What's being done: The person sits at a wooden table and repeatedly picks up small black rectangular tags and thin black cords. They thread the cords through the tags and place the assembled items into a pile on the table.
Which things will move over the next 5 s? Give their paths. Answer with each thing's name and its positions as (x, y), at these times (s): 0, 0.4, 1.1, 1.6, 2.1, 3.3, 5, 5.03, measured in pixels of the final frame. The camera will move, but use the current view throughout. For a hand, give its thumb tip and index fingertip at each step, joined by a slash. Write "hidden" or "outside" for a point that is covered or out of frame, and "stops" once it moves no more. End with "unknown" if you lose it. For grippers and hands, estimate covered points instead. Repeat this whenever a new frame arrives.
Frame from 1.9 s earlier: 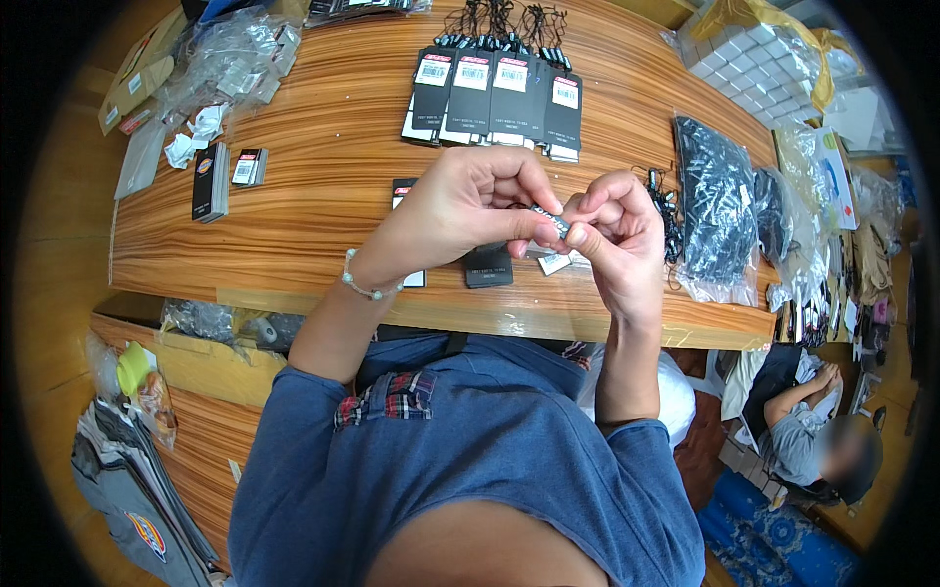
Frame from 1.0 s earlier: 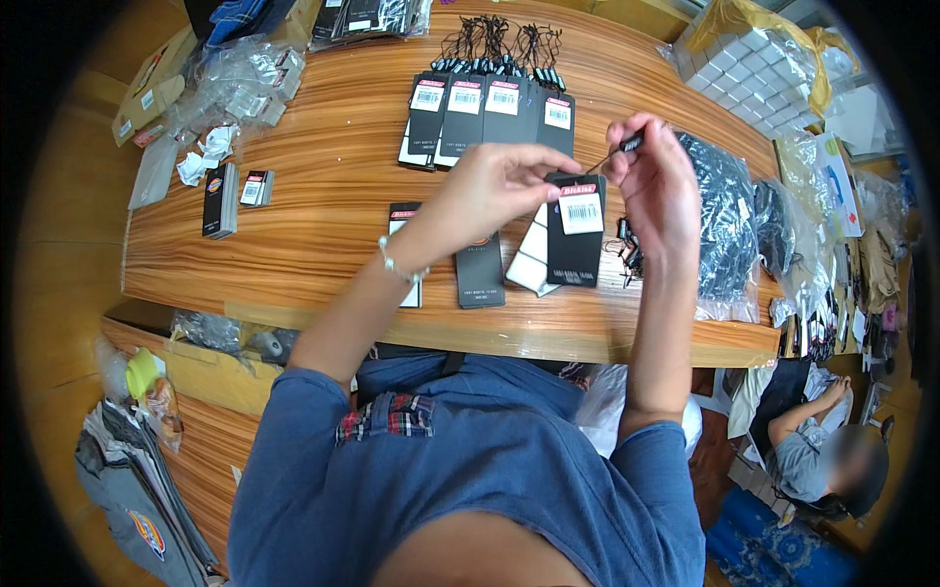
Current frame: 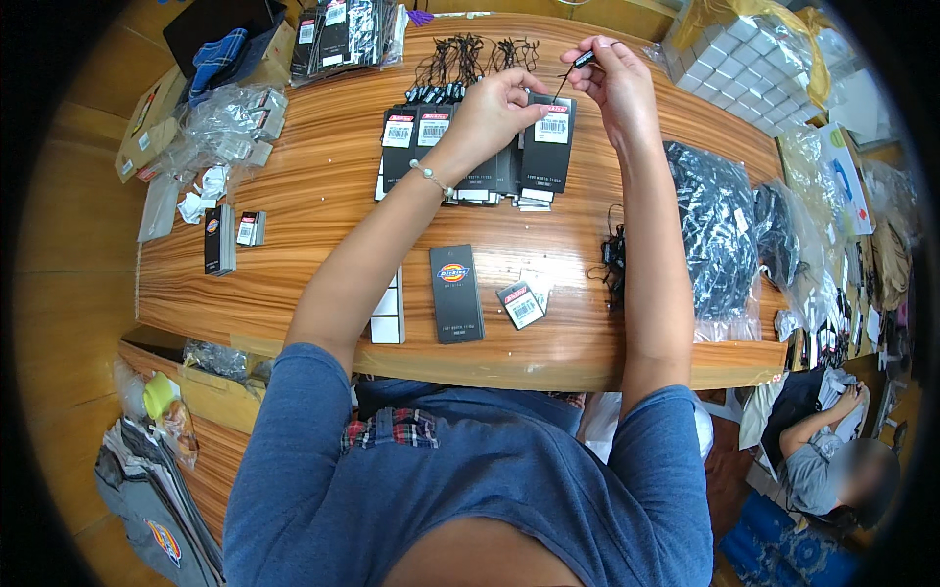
black logo tag: (455, 292) (455, 292) (455, 292) (455, 292) (455, 292) (467, 296) (596, 352) (596, 351)
small barcode tag: (520, 304) (520, 304) (520, 304) (520, 304) (520, 304) (503, 307) (609, 346) (609, 347)
left hand: (548, 113)/(544, 98) (532, 118)/(526, 102) (478, 177)/(474, 151) (373, 233)/(366, 206) (380, 263)/(370, 225) (458, 268)/(460, 255) (610, 327)/(617, 321) (609, 328)/(615, 323)
right hand: (599, 38)/(579, 44) (573, 49)/(560, 59) (513, 56)/(518, 61) (559, 147)/(571, 131) (542, 239)/(550, 209) (511, 299)/(517, 282) (648, 267)/(652, 254) (652, 264)/(655, 253)

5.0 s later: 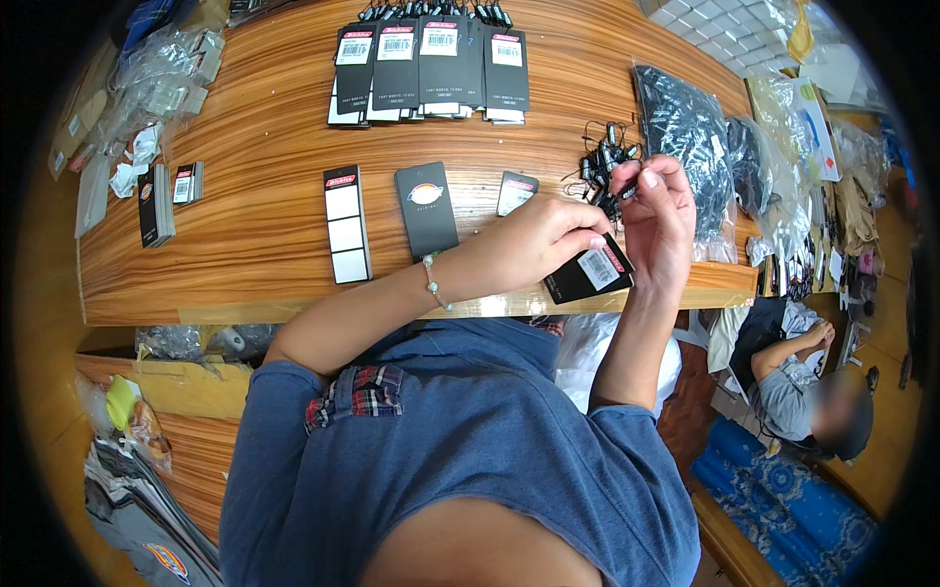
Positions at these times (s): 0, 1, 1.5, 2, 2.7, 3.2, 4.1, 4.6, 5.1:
black logo tag: (587, 270) (520, 162) (512, 156) (522, 153) (545, 150) (492, 120) (498, 181) (479, 229) (470, 211)
small barcode tag: (602, 264) (525, 157) (521, 145) (527, 153) hidden hidden hidden hidden hidden
thin black cord with clasp: (627, 189) (594, 178) (568, 162) (559, 170) (547, 182) (556, 157) (571, 181) (538, 200) (505, 265)
long white tag with red header: (347, 223) (347, 223) (347, 223) (347, 223) (347, 223) (347, 223) (347, 223) (321, 227) (441, 180)
left hand: (602, 244)/(605, 240) (503, 148)/(515, 125) (494, 137)/(505, 114) (507, 154)/(519, 131) (515, 166)/(527, 144) (527, 193)/(550, 168) (374, 200)/(356, 132) (342, 204)/(335, 154) (462, 170)/(463, 145)
right hand: (649, 177)/(650, 166) (624, 157)/(607, 143) (565, 165)/(564, 172) (543, 160)/(550, 161) (548, 152)/(559, 149) (574, 162)/(552, 150) (594, 171)/(599, 133) (579, 184)/(590, 159) (502, 167)/(515, 156)

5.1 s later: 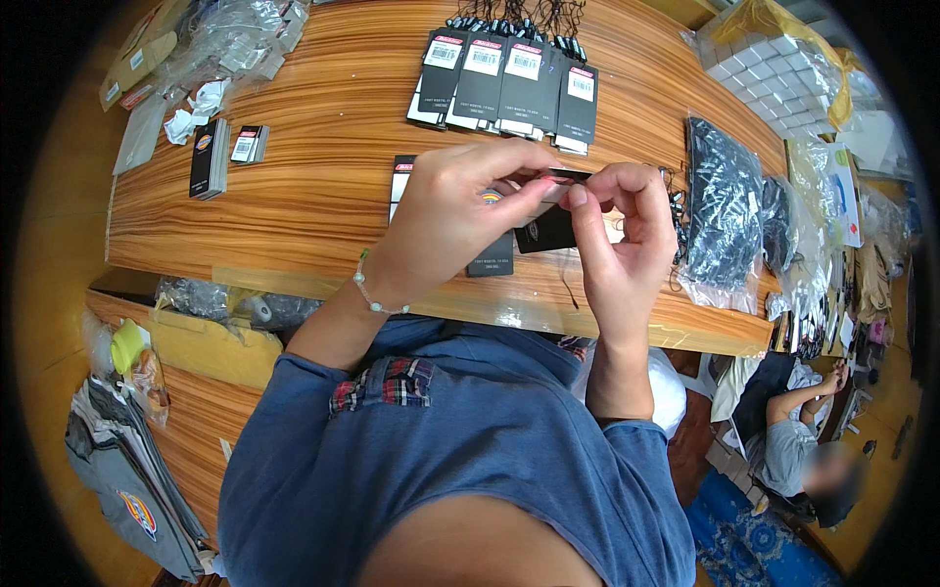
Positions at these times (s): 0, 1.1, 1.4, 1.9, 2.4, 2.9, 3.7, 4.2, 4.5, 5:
black logo tag: (548, 225) (581, 249) (612, 252) (595, 241) (573, 187) (558, 227) (562, 196) (567, 204) (550, 224) (536, 219)
small barcode tag: hidden hidden hidden hidden hidden (565, 208) (566, 195) (559, 212) (555, 221) (540, 216)
thin black cord with clasp: (568, 279) (617, 217) (654, 195) (623, 208) (620, 138) (632, 181) (569, 155) (571, 163) (567, 166) (566, 199)
long white tag with red header: (551, 191) (494, 140) hidden hidden hidden hidden hidden hidden hidden hidden
left hand: (544, 187)/(548, 165) (570, 232)/(587, 214) (555, 202)/(566, 195) (569, 214)/(559, 199) (593, 223)/(589, 168) (578, 227)/(609, 191) (574, 175)/(582, 144) (575, 174)/(576, 157) (573, 174)/(568, 169) (574, 186)/(563, 188)
right hand: (580, 192)/(593, 184) (664, 181)/(655, 180) (749, 190)/(734, 175) (711, 175)/(689, 163) (705, 149)/(686, 131) (746, 151)/(734, 138) (624, 175)/(638, 145) (593, 195)/(611, 163) (590, 199)/(603, 170) (572, 195)/(591, 170)

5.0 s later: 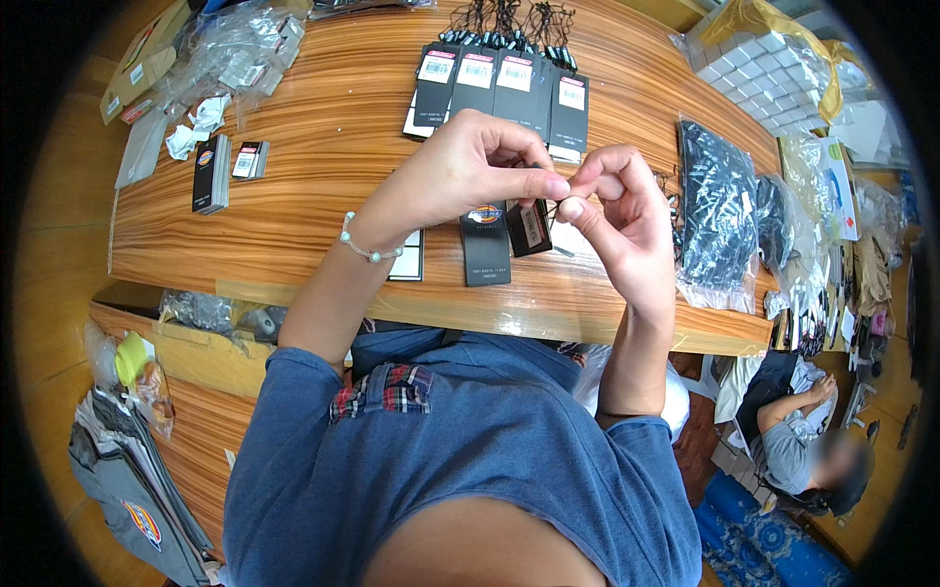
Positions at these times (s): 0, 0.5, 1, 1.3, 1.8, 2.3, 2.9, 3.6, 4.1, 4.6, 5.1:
black logo tag: (529, 227) (534, 216) (614, 134) (574, 105) (562, 110) (568, 104) stops
small barcode tag: (532, 225) (536, 210) (618, 107) (582, 85) (563, 91) (567, 84) stops
thin black cord with clasp: (558, 207) (560, 186) (608, 34) (584, 25) (563, 36) (572, 56) hidden hidden hidden hidden hidden
long white tag with red header: hidden hidden (610, 189) (571, 153) (554, 159) (566, 153) hidden hidden hidden hidden hidden
black logo tag: (485, 239) (485, 239) (485, 239) (485, 239) (485, 239) (485, 239) (485, 239) (498, 259) (538, 258) (547, 274) (541, 272)
small barcode tag: hidden hidden (568, 229) (568, 229) (568, 229) (568, 229) (566, 227) (529, 243) (507, 226) (517, 246) (515, 248)
left hand: (563, 194)/(553, 196) (575, 173)/(564, 179) (614, 17)/(612, 15) outside outside outside (480, 249)/(467, 190) (489, 227)/(481, 219) (493, 232)/(492, 205) (505, 249)/(505, 224) (503, 252)/(505, 229)
right hand: (562, 203)/(579, 178) (570, 186)/(572, 145) (610, 107)/(624, 78) (580, 83)/(585, 67) (566, 88)/(574, 74) (583, 106)/(600, 89) (572, 240)/(586, 212) (536, 238)/(547, 218) (646, 270)/(651, 273) (668, 268)/(671, 267) (678, 253)/(682, 253)

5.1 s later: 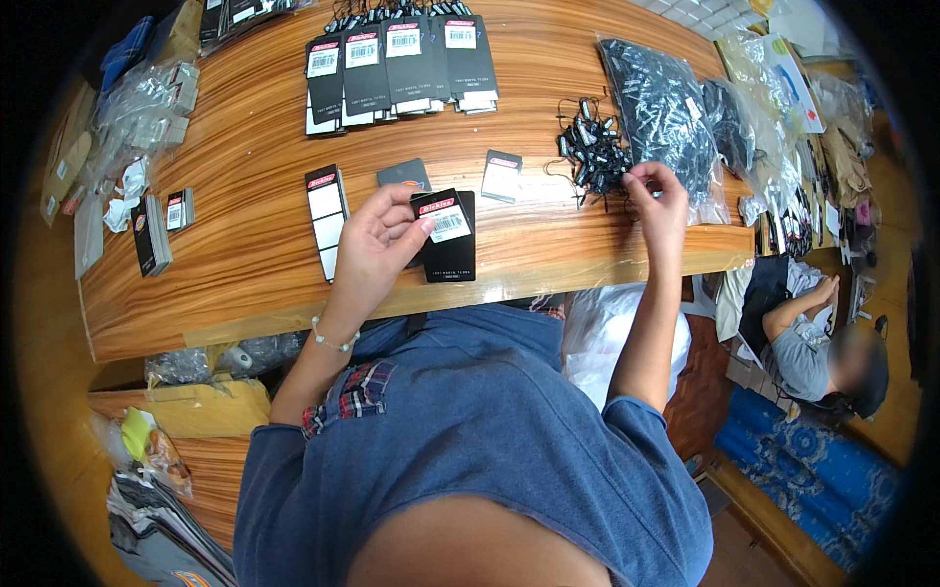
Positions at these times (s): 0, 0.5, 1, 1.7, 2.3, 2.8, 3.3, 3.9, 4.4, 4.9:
black logo tag: (448, 236) (482, 250) (543, 226) (536, 218) (489, 131) (492, 131) (499, 126) (444, 108) (439, 109) (439, 198)
small barcode tag: (442, 216) (482, 229) (558, 206) (548, 200) (491, 129) (495, 132) (496, 130) (495, 158) hidden hidden
thin black cord with clasp: (627, 188) (665, 163) (574, 153) (574, 160) (521, 127) (516, 124) (514, 123) (511, 144) (509, 161) (496, 174)
left hand: (432, 224)/(428, 199) (471, 232)/(474, 208) (547, 204)/(559, 184) (535, 199)/(544, 177) (480, 134)/(478, 110) (487, 136)/(487, 119) (490, 144)/(490, 127) (472, 151)/(482, 137) (467, 169)/(481, 158) (378, 192)/(362, 128)
right hand: (630, 177)/(635, 175) (684, 143)/(684, 130) (590, 149)/(586, 126) (650, 104)/(651, 85) (524, 138)/(527, 134) (519, 135)/(526, 136) (516, 133)/(522, 138) (512, 137)/(503, 111) (524, 123)/(516, 117) (507, 113)/(497, 92)

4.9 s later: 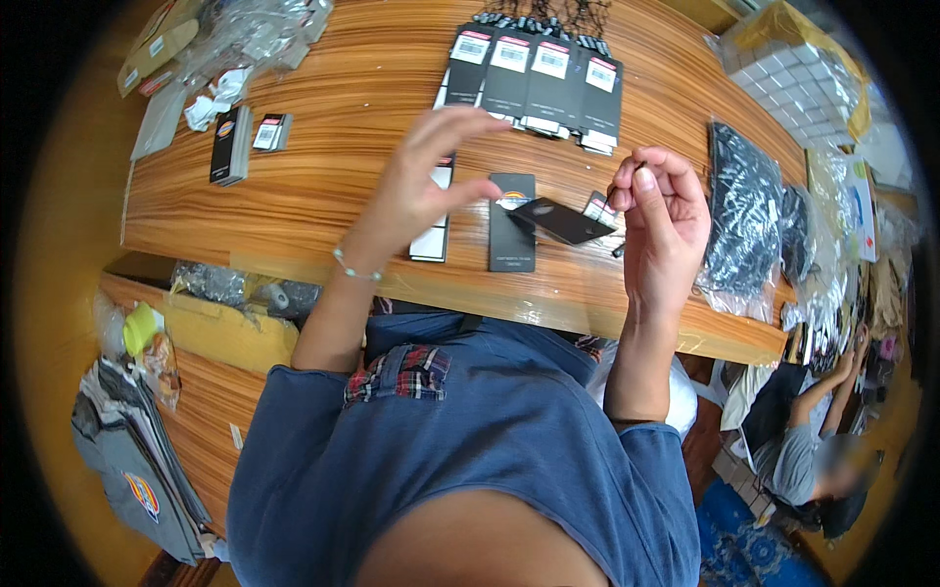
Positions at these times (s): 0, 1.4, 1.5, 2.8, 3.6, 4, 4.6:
black logo tag: (561, 222) (527, 224) (527, 224) (582, 205) (583, 218) (586, 188) (571, 175)
small barcode tag: hidden hidden hidden hidden (587, 205) (587, 170) (578, 171)
thin black cord with clasp: (617, 220) (582, 196) (582, 196) (632, 167) (651, 164) (647, 156) (599, 147)
long white tag with red header: (432, 223) (543, 178) (543, 178) hidden hidden hidden hidden
left hand: (497, 193)/(504, 129) (554, 187)/(561, 165) (553, 188)/(561, 166) (552, 195)/(566, 185) (577, 201)/(576, 172) (573, 164)/(578, 143) (581, 146)/(582, 130)
right hand: (645, 172)/(641, 150) (588, 183)/(612, 153) (589, 183)/(613, 153) (725, 150)/(713, 140) (748, 174)/(737, 143) (748, 185)/(750, 161) (663, 175)/(662, 150)

